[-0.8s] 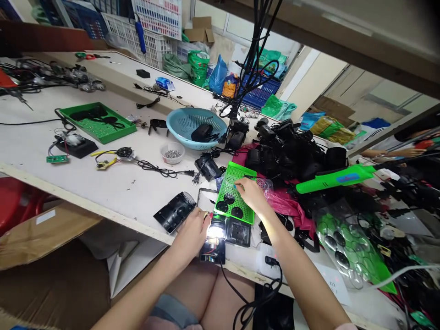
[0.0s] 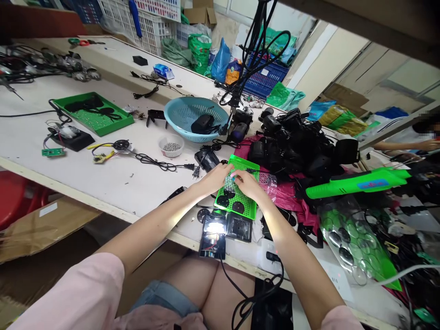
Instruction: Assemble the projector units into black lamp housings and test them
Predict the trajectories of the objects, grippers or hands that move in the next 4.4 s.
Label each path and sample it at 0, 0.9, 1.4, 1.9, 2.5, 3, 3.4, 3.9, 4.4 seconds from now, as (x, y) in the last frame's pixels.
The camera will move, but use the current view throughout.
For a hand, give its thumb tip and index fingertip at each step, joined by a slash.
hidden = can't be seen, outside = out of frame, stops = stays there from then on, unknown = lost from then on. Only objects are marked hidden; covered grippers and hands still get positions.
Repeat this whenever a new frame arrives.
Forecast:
black projector unit with LED and power cord: (214, 237) (214, 237) (214, 237) (215, 238) (218, 249) (229, 263) (224, 285) outside outside
clear faceted round lens: (230, 182) (234, 181) (219, 212) (218, 213) (219, 221) (237, 237) (218, 265) (191, 303) outside
left hand: (223, 174)/(233, 173) (227, 175)/(229, 180) (212, 197)/(218, 199) (204, 229)/(207, 219) (207, 239)/(211, 226) (217, 257)/(219, 241) (213, 257)/(230, 261) (182, 324)/(212, 305) outside
right hand: (231, 178)/(231, 176) (239, 181)/(233, 182) (230, 214)/(220, 212) (227, 214)/(219, 212) (232, 222)/(221, 221) (229, 209)/(222, 224) (203, 224)/(214, 253) (251, 288)/(236, 262) unknown

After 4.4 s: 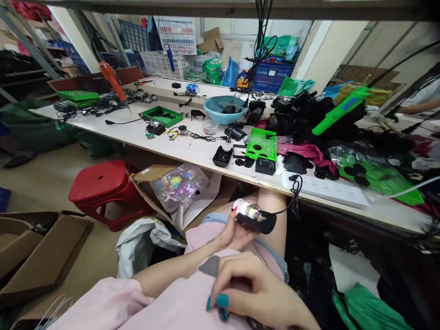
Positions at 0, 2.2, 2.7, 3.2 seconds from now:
black projector unit with LED and power cord: (253, 216) (243, 210) (242, 207) (247, 218)
left hand: (239, 207)/(255, 210) (233, 208)/(243, 206) (235, 205)/(240, 203) (239, 214)/(248, 208)
right hand: (223, 309)/(215, 313) outside unknown

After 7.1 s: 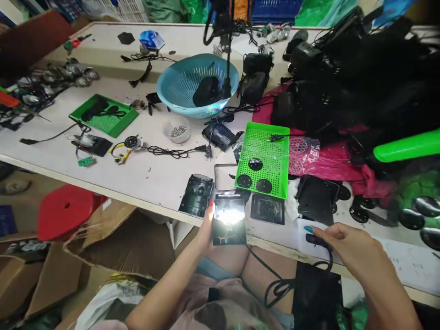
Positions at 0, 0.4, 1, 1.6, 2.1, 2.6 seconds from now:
black projector unit with LED and power cord: hidden (233, 221) (211, 280) (217, 282) (220, 285) (221, 318)
clear faceted round lens: hidden (232, 199) (196, 258) (200, 260) (201, 263) (204, 299)

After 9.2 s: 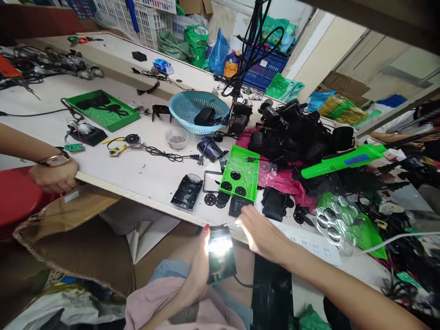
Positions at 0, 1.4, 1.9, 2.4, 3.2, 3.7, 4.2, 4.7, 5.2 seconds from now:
black projector unit with LED and power cord: (221, 253) (219, 218) (219, 218) (219, 218) (219, 219) (226, 219) (225, 221) (228, 227) (231, 230)
clear faceted round lens: hidden (233, 161) (232, 162) (238, 157) (255, 198) (256, 216) (236, 202) (234, 204) (234, 207)
left hand: (206, 223)/(222, 242) (234, 171)/(232, 172) (228, 177)/(232, 173) (226, 178)/(231, 175) (212, 196)/(216, 198) (226, 198)/(225, 210) (224, 207)/(223, 202) (221, 211)/(221, 202) (223, 216)/(224, 205)
right hand: (249, 229)/(239, 235) (230, 162)/(232, 158) (231, 164)/(232, 159) (236, 162)/(233, 154) (265, 193)/(261, 190) (267, 216)/(262, 218) (246, 203)/(251, 201) (233, 208)/(243, 202) (235, 210)/(247, 206)

